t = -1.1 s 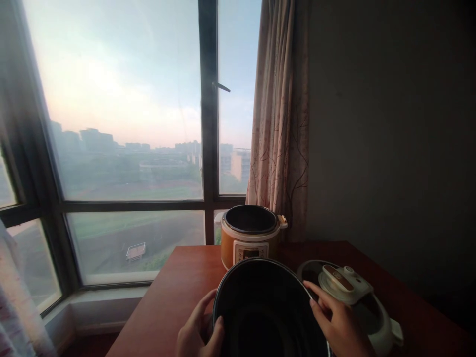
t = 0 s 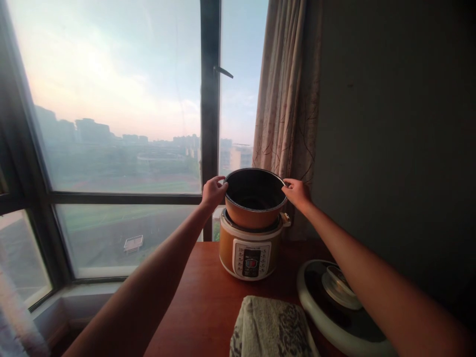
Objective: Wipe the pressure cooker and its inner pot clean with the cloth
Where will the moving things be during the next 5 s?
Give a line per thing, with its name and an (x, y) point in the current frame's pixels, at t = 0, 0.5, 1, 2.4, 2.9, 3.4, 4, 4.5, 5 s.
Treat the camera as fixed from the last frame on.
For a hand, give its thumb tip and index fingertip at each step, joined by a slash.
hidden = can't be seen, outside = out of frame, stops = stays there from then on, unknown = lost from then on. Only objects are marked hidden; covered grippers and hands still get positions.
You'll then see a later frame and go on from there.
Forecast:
inner pot with black interior: (255, 198) (253, 208) (254, 218) (256, 226) (256, 226) (256, 226) hidden hidden hidden
white and brown cooker lid: (344, 304) (344, 304) (344, 304) (344, 304) (348, 307) (362, 270) (266, 224) (253, 227) (254, 229)
gold and white pressure cooker body: (251, 250) (251, 250) (251, 250) (257, 260) (255, 261) (252, 261) (252, 269) stops
left hand: (227, 184)/(225, 178) (228, 200)/(227, 196) (228, 213)/(226, 209) (216, 220)/(217, 215) unknown
right hand: (284, 187)/(283, 181) (274, 201)/(278, 200) (275, 215)/(278, 213) (333, 264)/(332, 259) (329, 272)/(332, 266) (359, 237)/(361, 236) (256, 203)/(259, 196) (242, 202)/(250, 202) (243, 203)/(250, 204)

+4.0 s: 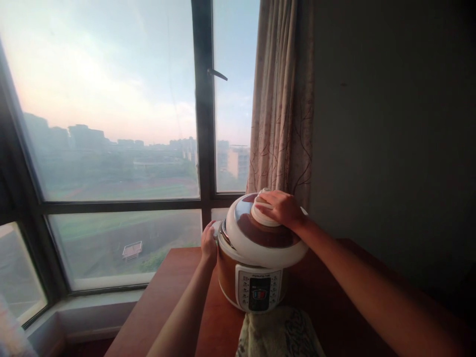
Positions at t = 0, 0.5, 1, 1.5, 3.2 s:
white and brown cooker lid: (266, 228) (253, 230) (255, 232) (253, 231) (257, 230)
right hand: (256, 206)/(258, 199) (241, 205)/(249, 205) (242, 206)/(249, 207) (241, 203)/(250, 206) (300, 228)/(297, 236)

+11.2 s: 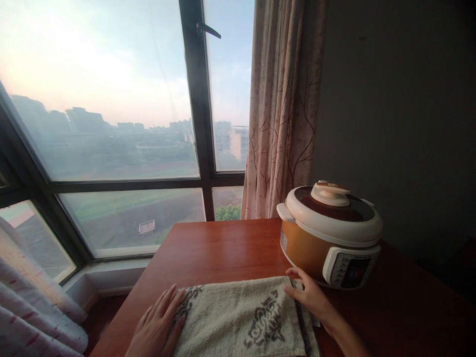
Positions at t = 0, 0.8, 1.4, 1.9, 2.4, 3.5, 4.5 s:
patterned beige cloth: (239, 319) (254, 316) (249, 319) (251, 315) stops
left hand: (176, 315)/(182, 293) (227, 321)/(229, 295) (218, 318)/(224, 293) (219, 292)/(220, 273) (215, 298)/(215, 285) (215, 301)/(219, 291) (216, 302)/(221, 292)
right hand: (286, 286)/(286, 277) (252, 279)/(253, 254) (256, 297)/(247, 280) (260, 281)/(256, 273) (285, 291)/(277, 290) stops

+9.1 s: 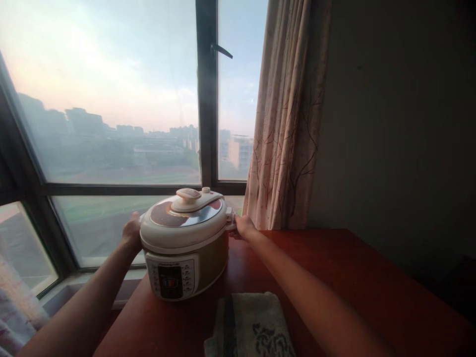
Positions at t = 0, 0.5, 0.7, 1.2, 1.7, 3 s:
patterned beige cloth: (251, 326) (251, 326) (251, 326) (262, 323) (269, 322) (265, 318)
right hand: (226, 215)/(227, 218) (242, 241)/(241, 242) (261, 269)/(257, 266) (284, 309)/(278, 299) stops

